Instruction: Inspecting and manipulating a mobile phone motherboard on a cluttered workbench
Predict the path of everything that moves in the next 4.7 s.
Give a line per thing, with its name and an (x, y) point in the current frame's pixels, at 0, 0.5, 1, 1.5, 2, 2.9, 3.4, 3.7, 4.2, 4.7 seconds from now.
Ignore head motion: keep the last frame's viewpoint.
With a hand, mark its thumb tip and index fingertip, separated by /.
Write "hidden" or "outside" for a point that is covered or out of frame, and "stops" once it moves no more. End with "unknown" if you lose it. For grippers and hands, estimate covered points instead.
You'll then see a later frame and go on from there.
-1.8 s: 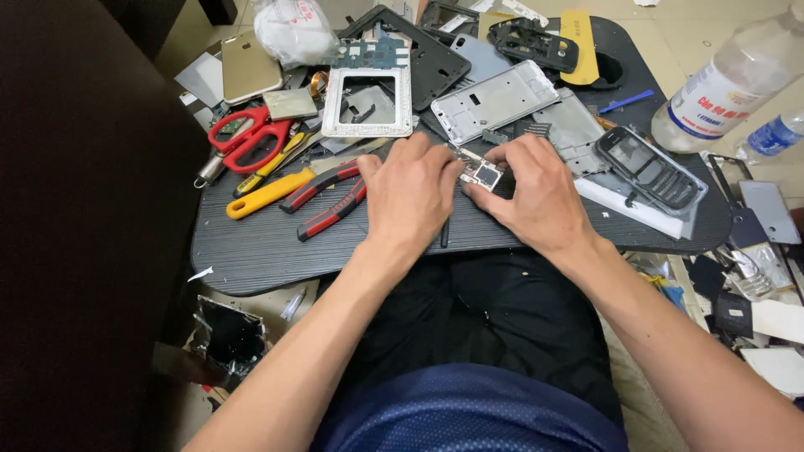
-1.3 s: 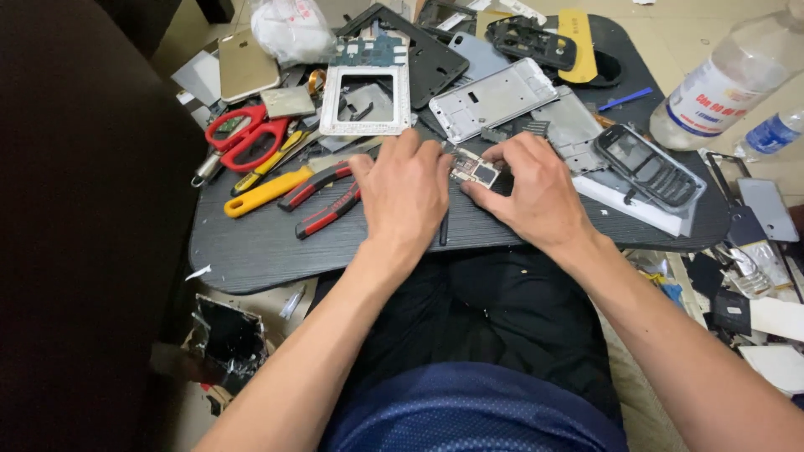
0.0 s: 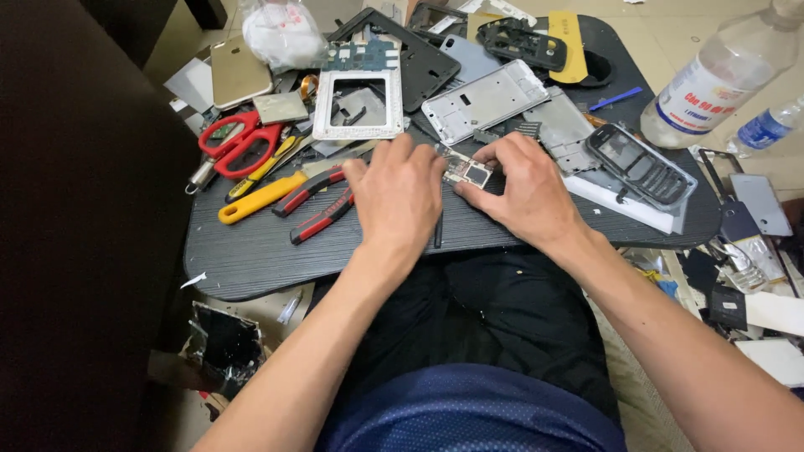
left hand: (443, 157)/(431, 160) (442, 160)/(433, 161) (448, 159)/(435, 163) (438, 153)/(425, 161) (449, 163)/(440, 161) (452, 171)/(443, 166) (449, 166)/(435, 166) (447, 162)/(433, 164) (448, 164)/(434, 164) (448, 157)/(432, 160)
right hand: (462, 188)/(479, 161) (463, 188)/(477, 160) (462, 188)/(476, 160) (461, 189)/(474, 160) (456, 185)/(471, 150) (462, 175)/(478, 181) (463, 176)/(476, 171) (470, 171)/(473, 169) (466, 170)/(470, 173) (461, 174)/(473, 169)

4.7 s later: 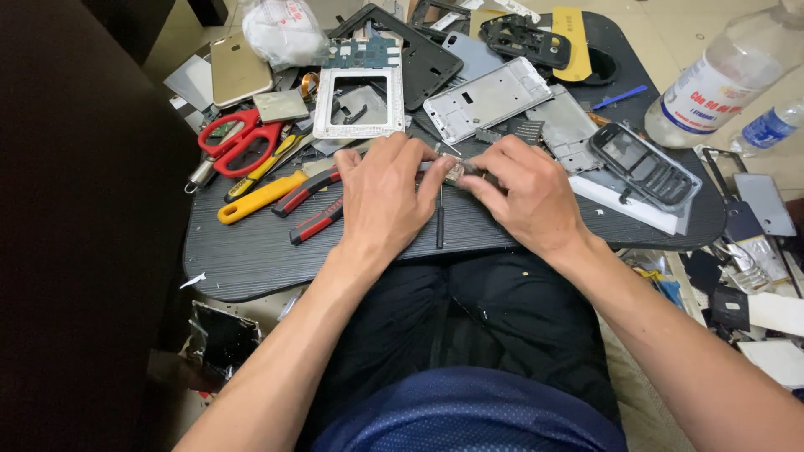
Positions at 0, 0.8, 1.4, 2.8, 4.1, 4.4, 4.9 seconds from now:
right hand: (462, 175)/(474, 169) (467, 168)/(469, 168) (468, 168)/(470, 168) (464, 172)/(472, 168) (460, 175)/(482, 174) (464, 169)/(476, 167) (466, 166)/(463, 152)

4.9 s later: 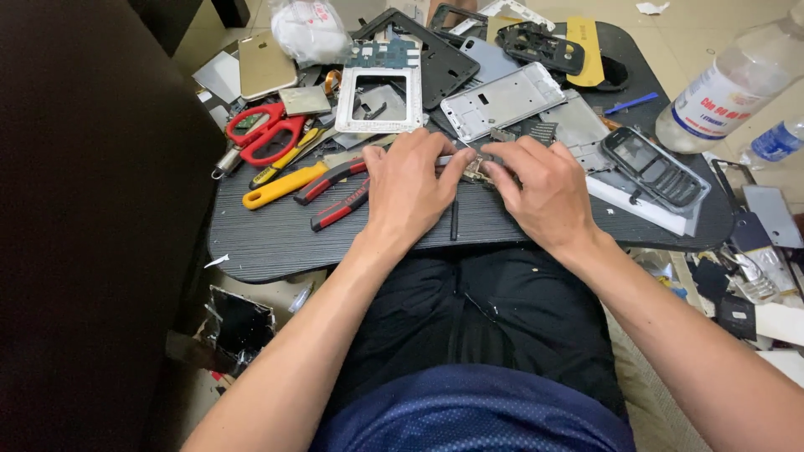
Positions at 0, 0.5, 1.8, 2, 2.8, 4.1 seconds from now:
left hand: (468, 153)/(450, 160) (473, 157)/(455, 158) (452, 145)/(430, 153) (450, 148)/(429, 153) (461, 149)/(439, 154) (462, 151)/(438, 154)
right hand: (485, 160)/(482, 147) (489, 164)/(492, 160) (486, 163)/(505, 143) (478, 175)/(500, 153) (475, 186)/(492, 158) (474, 186)/(490, 163)

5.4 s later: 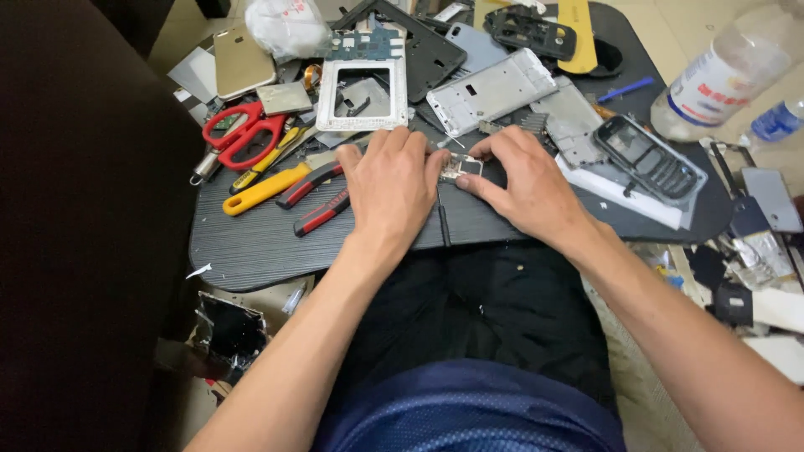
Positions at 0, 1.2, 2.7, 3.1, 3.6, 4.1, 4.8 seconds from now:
left hand: (441, 149)/(422, 156) (449, 152)/(427, 157) (450, 158)/(437, 142) (450, 158)/(436, 149) (450, 158)/(437, 150) (435, 148)/(433, 140) (442, 162)/(441, 157)
right hand: (463, 181)/(473, 156) (460, 179)/(469, 141) (494, 149)/(487, 147) (522, 147)/(500, 141) (477, 162)/(473, 150) (461, 183)/(477, 153) (461, 185)/(488, 162)

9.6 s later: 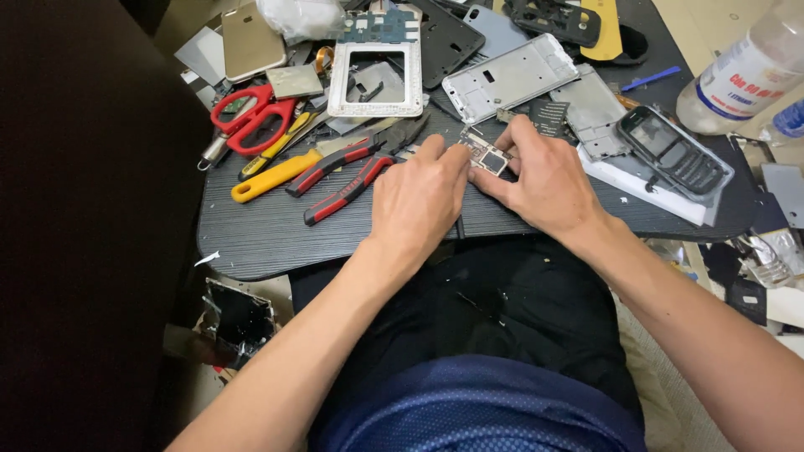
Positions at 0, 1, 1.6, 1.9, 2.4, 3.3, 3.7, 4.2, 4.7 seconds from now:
small black screwdriver: (460, 225) (460, 225) (460, 225) (460, 225) (460, 225) (460, 225) (459, 198) (459, 206) (459, 206)
thin metal pry tool: hidden hidden hidden hidden hidden (443, 132) (453, 141) (465, 143) (465, 143)
left hand: (463, 165)/(460, 164) (452, 160)/(455, 158) (451, 162)/(454, 159) (449, 158)/(447, 154) (463, 152)/(450, 138) (442, 143)/(436, 125) (446, 140)/(442, 132) (465, 143)/(455, 145) (473, 149)/(455, 155)
right hand: (474, 176)/(504, 149) (475, 175)/(503, 148) (474, 176)/(504, 149) (474, 175)/(501, 148) (485, 168)/(498, 137) (468, 157)/(501, 116) (490, 183)/(486, 122) (480, 182)/(488, 132) (473, 184)/(484, 135)

